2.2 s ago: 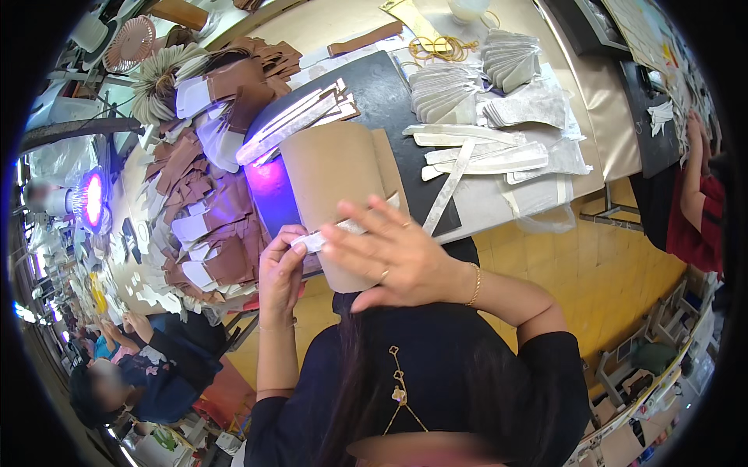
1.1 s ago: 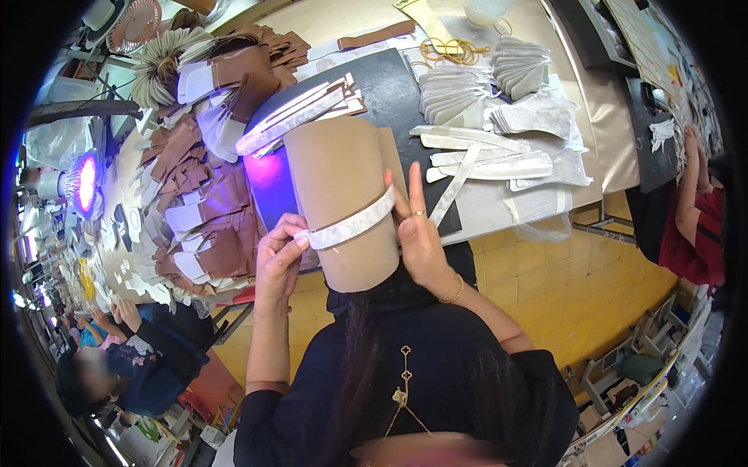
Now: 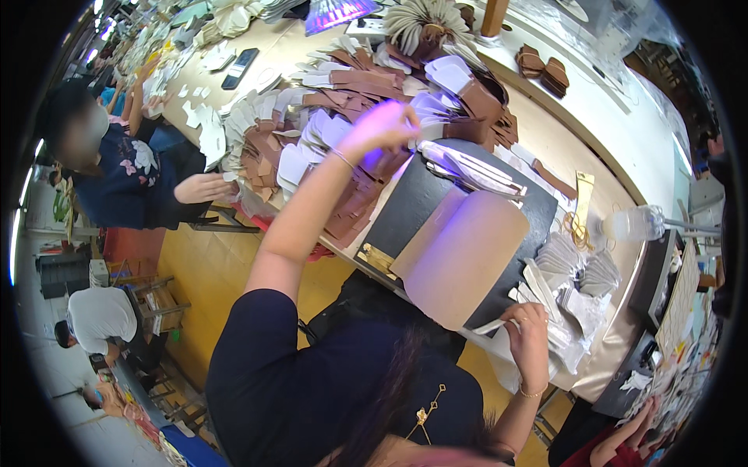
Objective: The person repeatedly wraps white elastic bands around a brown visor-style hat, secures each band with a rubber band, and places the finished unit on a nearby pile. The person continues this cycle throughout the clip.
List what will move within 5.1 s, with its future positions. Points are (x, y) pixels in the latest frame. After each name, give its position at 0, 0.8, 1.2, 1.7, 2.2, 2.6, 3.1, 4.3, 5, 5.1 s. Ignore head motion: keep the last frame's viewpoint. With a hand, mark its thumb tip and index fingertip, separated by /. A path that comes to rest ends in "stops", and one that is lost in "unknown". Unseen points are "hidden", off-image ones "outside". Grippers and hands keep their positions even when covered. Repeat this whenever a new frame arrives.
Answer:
white-lined brown leather strip: (462, 170) (478, 183) hidden hidden hidden hidden hidden hidden hidden hidden
white backing strip: (497, 323) (538, 328) (592, 333) (467, 283) (460, 275) (460, 276) (466, 282) (453, 283) (450, 278) (456, 278)
brown leather strip with white tip: hidden (380, 87) (529, 292) (471, 280) (455, 284) (455, 285) (461, 289) (439, 288) (438, 281) (444, 281)
left hand: (420, 134)/(412, 132) (379, 83)/(367, 81) (473, 237)/(478, 222) (444, 238)/(445, 259) (440, 237)/(440, 265) (438, 266)/(439, 267) (433, 264)/(434, 267) (412, 250)/(411, 251) stops
right hand: (509, 324)/(510, 320) (538, 329)/(544, 320) (584, 339)/(589, 331) (477, 288)/(479, 291) (469, 278)/(473, 286) (467, 282)/(472, 289) (473, 289)/(481, 291) (475, 291)/(473, 301) (494, 292)/(490, 292) (507, 293)/(516, 286)

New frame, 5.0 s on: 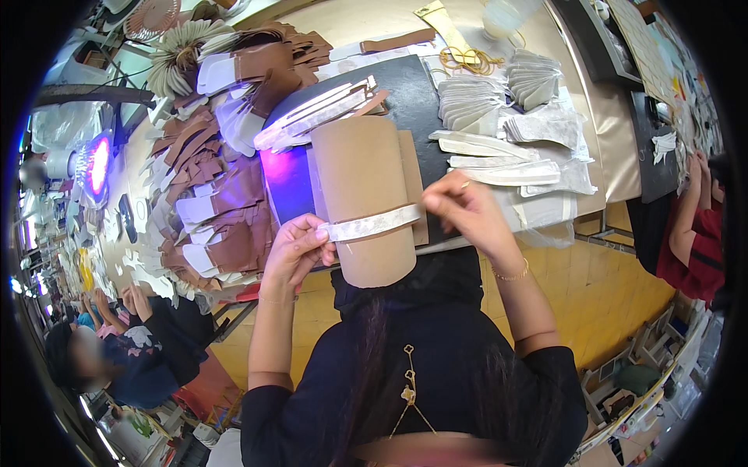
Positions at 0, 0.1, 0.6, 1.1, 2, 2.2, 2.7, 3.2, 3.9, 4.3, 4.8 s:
white backing strip: (372, 225) (372, 223) (355, 227) (370, 219) (307, 121) hidden hidden hidden hidden hidden hidden
brown leather strip with white tip: (372, 232) (372, 230) (354, 221) (370, 227) (310, 123) hidden hidden hidden hidden hidden hidden
white backing strip: hidden hidden hidden hidden (475, 128) (485, 131) (508, 85) (578, 84) (397, 226) (357, 242) (358, 242)
brown leather strip with white tip: hidden hidden hidden hidden hidden hidden (177, 243) (149, 252) (381, 236) (366, 248) (362, 248)
left hand: (321, 228)/(322, 229) (317, 232)/(320, 231) (319, 228)/(322, 228) (316, 227)/(318, 226) (271, 139)/(260, 132) (181, 189)/(183, 188) (163, 246)/(158, 257) (125, 282)/(120, 274) (322, 226)/(340, 234) (308, 221)/(344, 237) (338, 246)/(347, 239)
right hand: (425, 199)/(424, 200) (422, 200)/(427, 182) (369, 291)/(356, 223) (432, 226)/(439, 171) (477, 131)/(476, 123) (477, 127)/(484, 122) (510, 98)/(509, 66) (562, 99)/(571, 71) (410, 224)/(413, 219) (360, 239)/(375, 238) (362, 239)/(380, 239)

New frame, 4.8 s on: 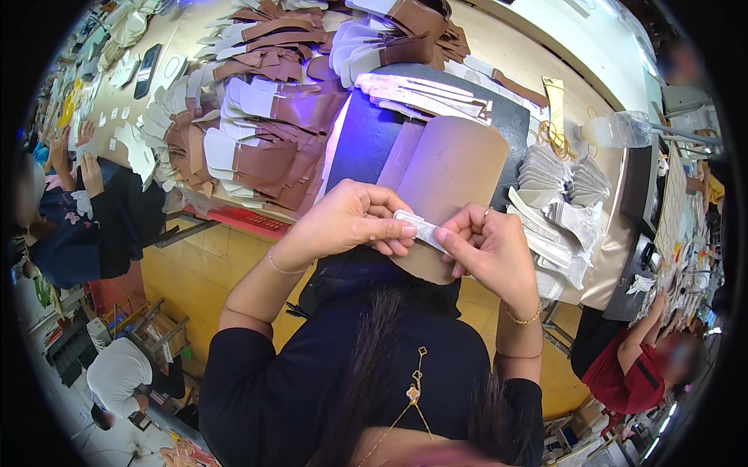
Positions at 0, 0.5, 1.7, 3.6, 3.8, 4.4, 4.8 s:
white backing strip: (428, 232) (438, 240) (435, 241) (407, 229) (422, 230) (442, 231) (422, 229)
brown leather strip with white tip: (428, 239) (446, 233) (439, 230) (410, 221) (425, 222) (443, 226) (425, 221)
left hand: (408, 226)/(411, 223) (407, 223)/(408, 225) (382, 215)/(380, 215) (360, 214)/(359, 211) (371, 209)/(370, 209) stops
right hand: (439, 232)/(447, 240) (452, 246)/(461, 245) (476, 248)/(482, 251) (452, 232)/(450, 230) (499, 237)/(495, 225) (403, 291)/(418, 235) (458, 282)/(489, 219)

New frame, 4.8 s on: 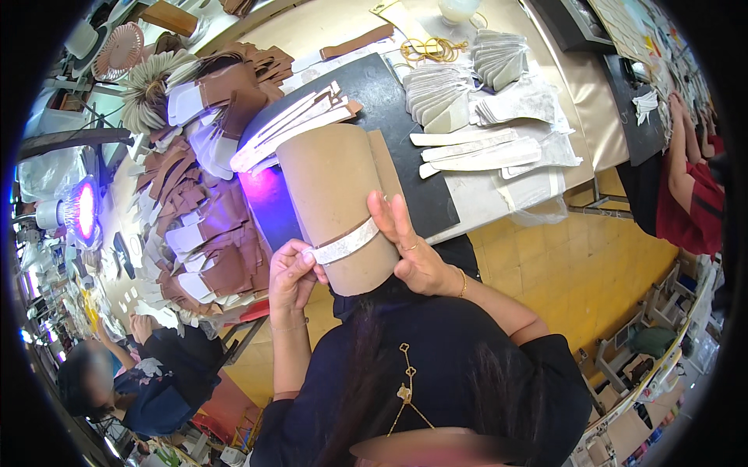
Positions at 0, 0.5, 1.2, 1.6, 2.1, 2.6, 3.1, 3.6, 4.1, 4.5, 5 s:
white backing strip: (348, 243) (358, 236) (300, 237) (307, 239) (394, 264) (385, 248) (391, 267) (263, 271) (269, 261) (249, 239) (316, 116)
brown leather strip with white tip: (346, 235) (355, 227) (404, 274) (419, 274) (397, 259) (386, 245) (390, 267) (393, 302) (397, 292) (365, 260) (330, 117)
left hand: (307, 253)/(309, 253) (302, 257)/(301, 252) (387, 272)/(390, 260) (414, 285)/(406, 274) (410, 273)/(398, 267) (406, 256)/(400, 245) (383, 274)/(379, 269) (357, 303)/(366, 296) (362, 294)/(367, 284) (337, 263)/(340, 255) (310, 124)/(301, 112)
right hand: (399, 272)/(395, 190) (396, 216)/(412, 150) (426, 291)/(428, 288) (434, 279)/(435, 266) (432, 247)/(431, 247) (426, 253)/(419, 230) (398, 278)/(392, 258) (486, 343)/(487, 319) (427, 306)/(430, 290) (448, 269)/(487, 231) (473, 171)/(476, 158)

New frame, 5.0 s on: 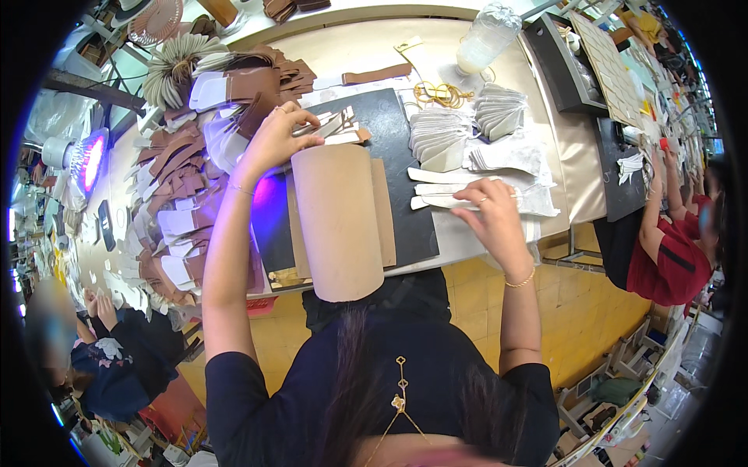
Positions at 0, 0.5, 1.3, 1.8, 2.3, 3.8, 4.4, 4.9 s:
white backing strip: (327, 134) (294, 147) hidden hidden hidden hidden hidden hidden
white backing strip: hidden hidden (475, 156) (556, 151) (516, 190) (350, 253) stops
brown leather strip with white tip: hidden hidden (152, 181) (161, 182) (370, 247) (350, 262) (350, 261) (346, 247)
left hand: (320, 140)/(313, 128) (203, 196)/(189, 176) (144, 185)/(139, 191) (131, 183)/(129, 175) (313, 252)/(316, 243) (318, 259)/(328, 256) (316, 257)/(321, 260) (303, 260)/(306, 260)
right hand: (460, 209)/(463, 198) (442, 196)/(442, 186) (463, 178)/(468, 174) (550, 164)/(554, 149) (515, 198)/(504, 188) (349, 245)/(363, 250) (361, 250)/(373, 242) (374, 247)/(393, 244)

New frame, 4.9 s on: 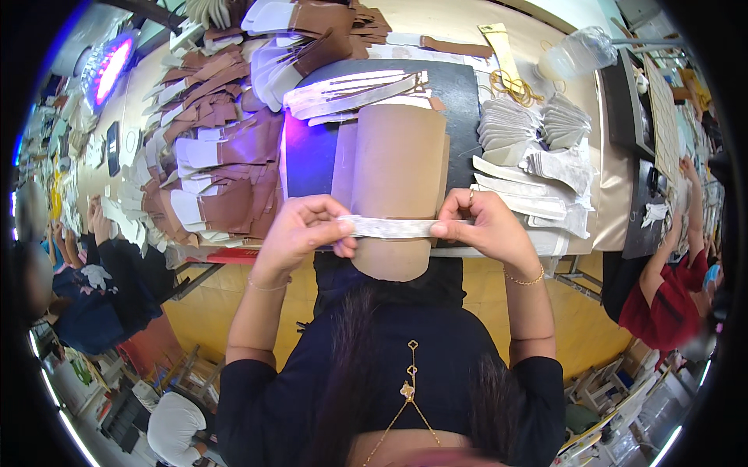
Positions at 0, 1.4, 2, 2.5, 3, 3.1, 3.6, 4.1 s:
white backing strip: (395, 229) (398, 222) (384, 220) (401, 226) (349, 96) stops
brown leather strip with white tip: (397, 219) (392, 234) (381, 210) (394, 234) (349, 101) (348, 100) hidden hidden
white backing strip: hidden hidden hidden hidden hidden hidden (508, 180) (487, 181)
left hand: (345, 223)/(347, 224) (329, 217)/(334, 217) (331, 218)/(334, 218) (336, 224)/(339, 217) (300, 96)/(304, 92) (299, 99)/(297, 93) (284, 116)/(273, 100) (470, 256)/(491, 225)
right hand: (428, 226)/(445, 228) (434, 224)/(450, 197) (406, 280)/(428, 205) (482, 208)/(482, 189) (496, 189)/(497, 181) (496, 190)/(499, 182) (509, 185)/(513, 184) (496, 188)/(496, 181)

